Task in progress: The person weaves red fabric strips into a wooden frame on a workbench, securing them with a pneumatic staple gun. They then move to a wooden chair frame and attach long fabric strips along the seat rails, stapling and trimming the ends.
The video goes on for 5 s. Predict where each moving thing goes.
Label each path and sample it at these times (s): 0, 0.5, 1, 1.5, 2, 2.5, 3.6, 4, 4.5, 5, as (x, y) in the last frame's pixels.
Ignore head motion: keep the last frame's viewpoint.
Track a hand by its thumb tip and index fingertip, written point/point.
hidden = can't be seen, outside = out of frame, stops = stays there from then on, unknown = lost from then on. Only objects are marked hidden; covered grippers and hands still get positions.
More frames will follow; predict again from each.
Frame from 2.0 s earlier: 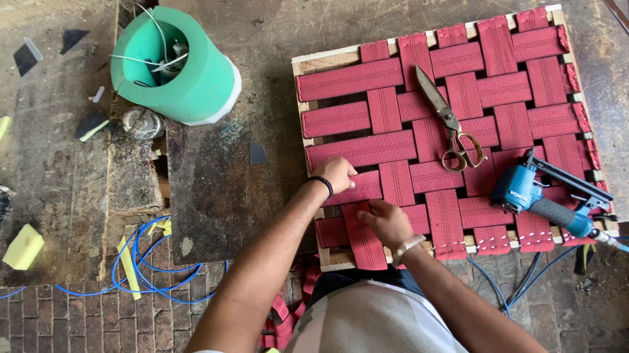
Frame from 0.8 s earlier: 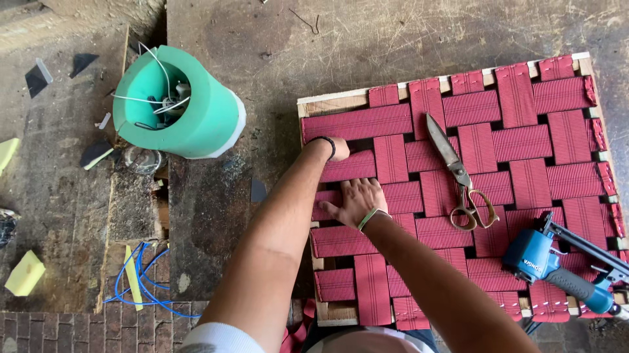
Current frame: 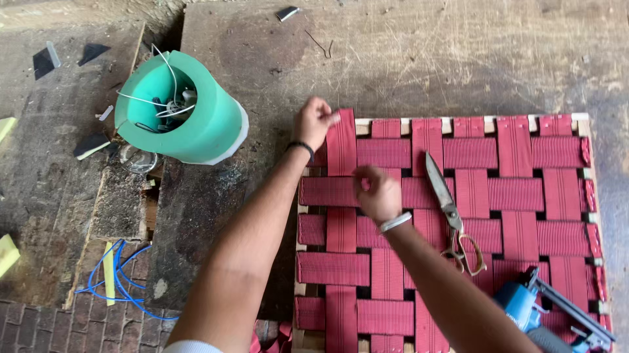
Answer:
blue pneumatic staple gun: (541, 318) (541, 318) (541, 318) (541, 318) (528, 314) (377, 148) (352, 139) (353, 142) (378, 148) (448, 206)
long red webbing strip: (341, 226) (348, 235) (353, 242) (352, 238) (355, 236) (364, 240) (367, 250) stops
left hand: (335, 113)/(328, 110) (341, 128)/(339, 113) (333, 125)/(331, 118) (335, 124)/(333, 123) (338, 124)/(335, 121) (337, 125)/(337, 122) (308, 119)/(306, 105) (306, 121)/(305, 106) (309, 121)/(307, 106) (319, 119)/(316, 104)
right hand: (354, 182)/(355, 171) (347, 125)/(347, 113) (344, 127)/(352, 123) (501, 259)/(502, 250) (515, 335)/(552, 311) (360, 148)/(366, 158) (330, 138)/(335, 144) (330, 141)/(336, 150) (354, 146)/(360, 158) (429, 226)/(452, 195)

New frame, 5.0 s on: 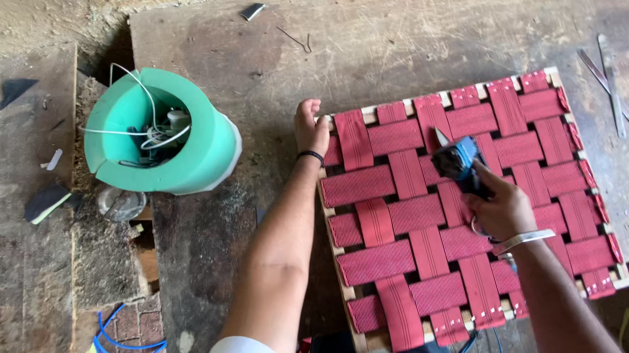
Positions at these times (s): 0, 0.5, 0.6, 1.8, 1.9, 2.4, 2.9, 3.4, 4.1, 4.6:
blue pneumatic staple gun: (468, 175) (526, 219) (529, 229) (529, 229) (529, 229) (529, 229) (529, 229) (529, 229) (547, 236) outside
long red webbing strip: (374, 222) (374, 222) (374, 222) (375, 280) (372, 282) (360, 247) (356, 251) (351, 240) (362, 257) (371, 259)
left hand: (322, 116)/(316, 101) (382, 306)/(384, 307) (390, 328)/(380, 316) (403, 271)/(413, 276) (395, 270)/(400, 268) (391, 270)/(401, 283) outside (396, 325)/(396, 328) (399, 334)/(399, 336) (404, 336)/(403, 342)
right hand: (466, 197)/(479, 163) (524, 259)/(533, 239) (481, 309)/(475, 290) outside outside (424, 347)/(435, 298) outside/(427, 296) (426, 345)/(429, 293) (530, 268)/(568, 247) outside

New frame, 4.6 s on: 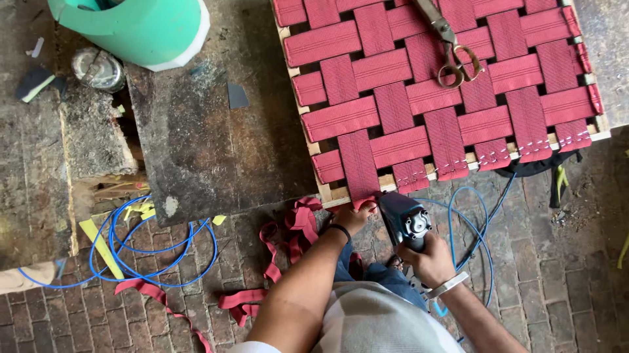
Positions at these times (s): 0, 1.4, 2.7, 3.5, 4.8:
blue pneumatic staple gun: (407, 227) (382, 231) (453, 207) (394, 228) (476, 230)
left hand: (374, 204)/(373, 210) (371, 208)/(372, 207) (375, 204)/(375, 206) (368, 203)/(368, 207) (371, 215)/(357, 223)
right hand: (400, 248)/(409, 252) (373, 252)/(387, 258) (442, 220)/(437, 202) (388, 246)/(399, 252) (473, 245)/(450, 212)

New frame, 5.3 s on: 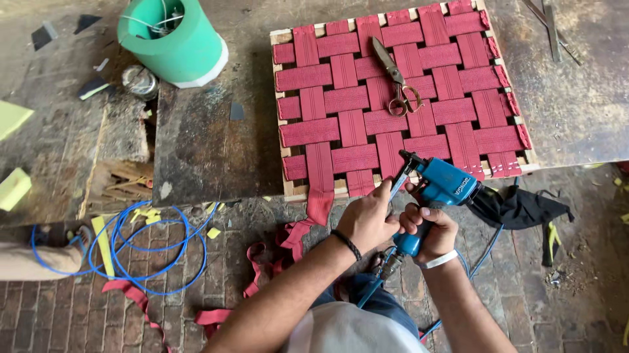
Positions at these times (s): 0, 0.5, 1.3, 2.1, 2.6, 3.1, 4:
blue pneumatic staple gun: (428, 198) (453, 213) (442, 210) (404, 211) (383, 205) (357, 199) (351, 223)
long red webbing strip: (319, 181) (319, 181) (319, 181) (319, 181) (321, 182) (323, 188) (334, 188)
left hand: (394, 220)/(387, 179) (426, 277)/(410, 255) (422, 173)/(418, 170) (353, 202)/(369, 210) (317, 203)/(315, 201) (315, 193)/(316, 217) (332, 208)/(329, 211)
right hand: (425, 212)/(406, 188) (471, 218)/(453, 205) (460, 220)/(437, 203) (416, 220)/(389, 201) (375, 221)/(373, 223) (349, 217)/(352, 223) (345, 239)/(356, 244)

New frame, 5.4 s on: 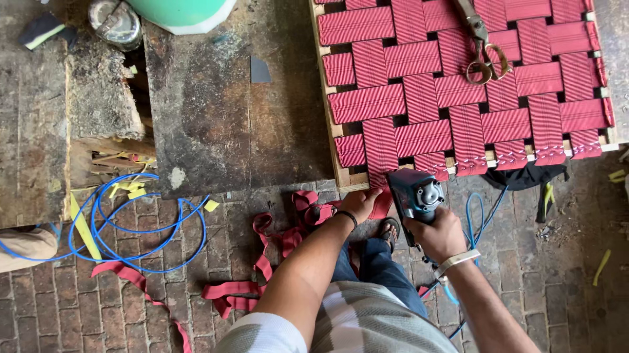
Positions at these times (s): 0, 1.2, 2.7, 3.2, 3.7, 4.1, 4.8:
blue pneumatic staple gun: (417, 202) (602, 44) (593, 51) (593, 51) (593, 51) (593, 51) hidden
large brass-handled scissors: (478, 29) (478, 29) (458, 174) (438, 177) (430, 179) (427, 184) (267, 90)
long red webbing strip: (380, 162) (366, 171) (376, 172) (377, 179) (372, 191) (354, 225) (228, 57)
left hand: (382, 190)/(373, 200) (385, 199)/(377, 204) (391, 202)/(380, 205) (391, 202)/(383, 207) (390, 203)/(372, 203) (369, 216)/(349, 220) outside
right hand: (409, 220)/(422, 227) (548, 59)/(559, 38) (492, 185)/(492, 184) (478, 195)/(483, 185) (466, 195)/(476, 185) (466, 202)/(479, 186) (281, 108)/(294, 90)

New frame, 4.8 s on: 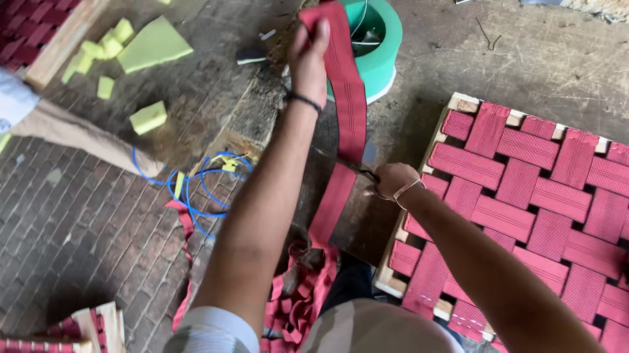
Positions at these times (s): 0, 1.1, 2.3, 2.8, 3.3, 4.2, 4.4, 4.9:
long red webbing strip: (348, 147) (331, 203) stops
left hand: (321, 29)/(323, 21) (526, 282)/(534, 279) outside outside outside outside outside outside
right hand: (364, 195)/(381, 186) outside outside outside outside outside outside outside

